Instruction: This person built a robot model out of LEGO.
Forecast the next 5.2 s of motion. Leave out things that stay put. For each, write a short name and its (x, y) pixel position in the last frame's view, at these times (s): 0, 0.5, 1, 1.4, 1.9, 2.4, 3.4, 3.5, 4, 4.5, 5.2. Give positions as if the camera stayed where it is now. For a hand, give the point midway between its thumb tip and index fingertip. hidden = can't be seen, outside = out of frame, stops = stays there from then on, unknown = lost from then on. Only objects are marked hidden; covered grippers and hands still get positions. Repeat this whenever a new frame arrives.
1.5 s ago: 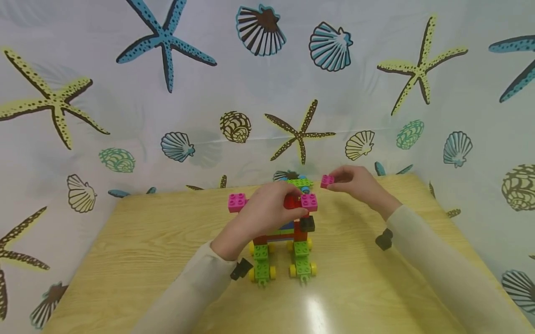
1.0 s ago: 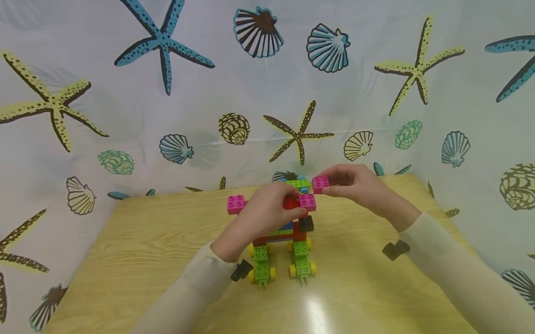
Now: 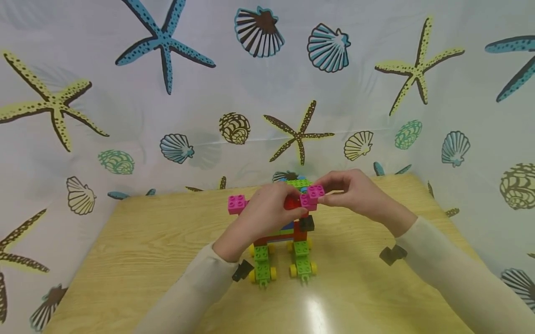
multicolored LEGO robot model: (281, 233) (281, 232) (280, 231) (279, 231) (280, 231) (280, 231) (258, 221) stops
pink square LEGO brick: (316, 192) (316, 193) (315, 192) (315, 193) (315, 193) (314, 193) (285, 184) stops
red square LEGO brick: hidden hidden hidden hidden hidden hidden (305, 201) (304, 200) (306, 199) (307, 198) (303, 168)
left hand: (288, 204) (288, 204) (283, 192) (236, 192) (236, 203) (236, 203) (215, 195) stops
right hand: (297, 192) (297, 193) (296, 192) (293, 192) (290, 196) (290, 194) (287, 192) (287, 194) (287, 197) (287, 196) (285, 168)

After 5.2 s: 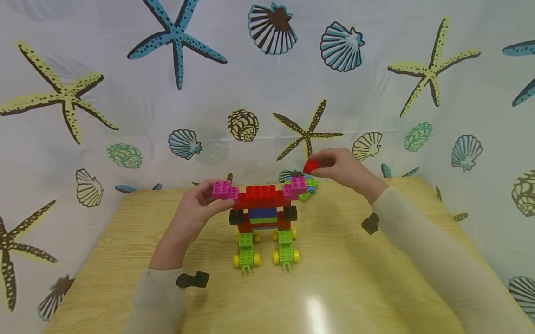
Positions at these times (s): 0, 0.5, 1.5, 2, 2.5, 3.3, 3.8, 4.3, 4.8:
red square LEGO brick: (311, 167) (275, 170) (259, 186) (259, 185) (260, 185) (249, 186) stops
right hand: (293, 167) (261, 170) (248, 186) (246, 184) (246, 184) (280, 174) (288, 188) (286, 192) (288, 195)

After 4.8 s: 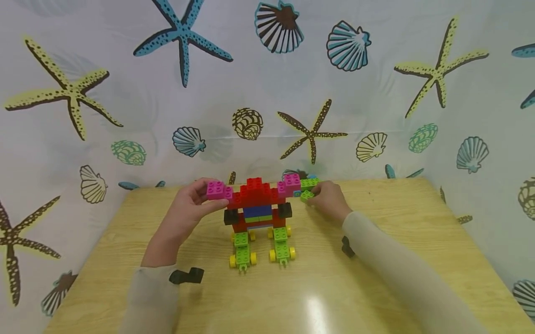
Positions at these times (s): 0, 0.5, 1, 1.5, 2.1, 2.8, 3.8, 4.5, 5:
lime green square LEGO brick: (307, 196) (308, 186) (300, 168) (276, 165) (253, 177) stops
right hand: (291, 194) (293, 185) (284, 170) (262, 167) (243, 175) (243, 178) (255, 165) (288, 167) (293, 177)

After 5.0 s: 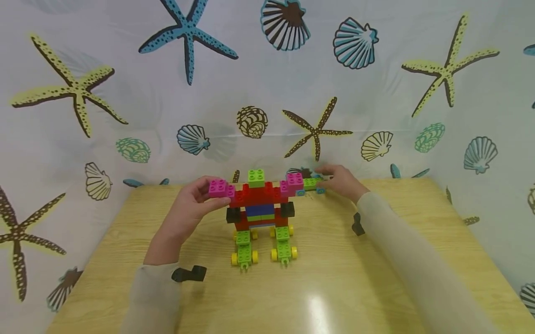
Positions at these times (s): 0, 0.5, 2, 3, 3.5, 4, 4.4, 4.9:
green LEGO car base with blue wheels: (311, 185) (312, 188) (311, 166) hidden (247, 180) (250, 174) (254, 176) (256, 177)
left hand: (219, 188) (219, 188) (219, 186) (218, 184) (218, 175) (227, 169) stops
right hand: (297, 176) (297, 184) (302, 162) (264, 161) (256, 170) stops

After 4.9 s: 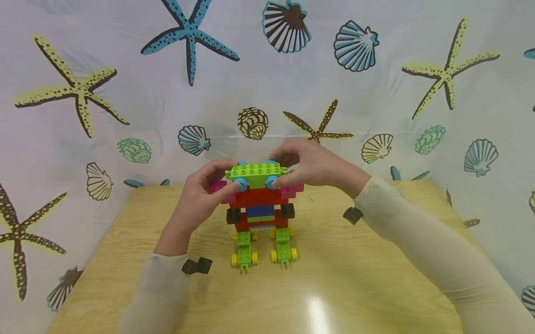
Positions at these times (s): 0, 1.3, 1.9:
multicolored LEGO robot model: (261, 217) (282, 209) (303, 189)
pink square LEGO brick: (297, 187) (319, 176) (339, 157)
green LEGO car base with blue wheels: (257, 173) (281, 166) (306, 146)
left hand: (228, 174) (244, 183) (266, 163)
right hand: (257, 173) (290, 181) (308, 163)

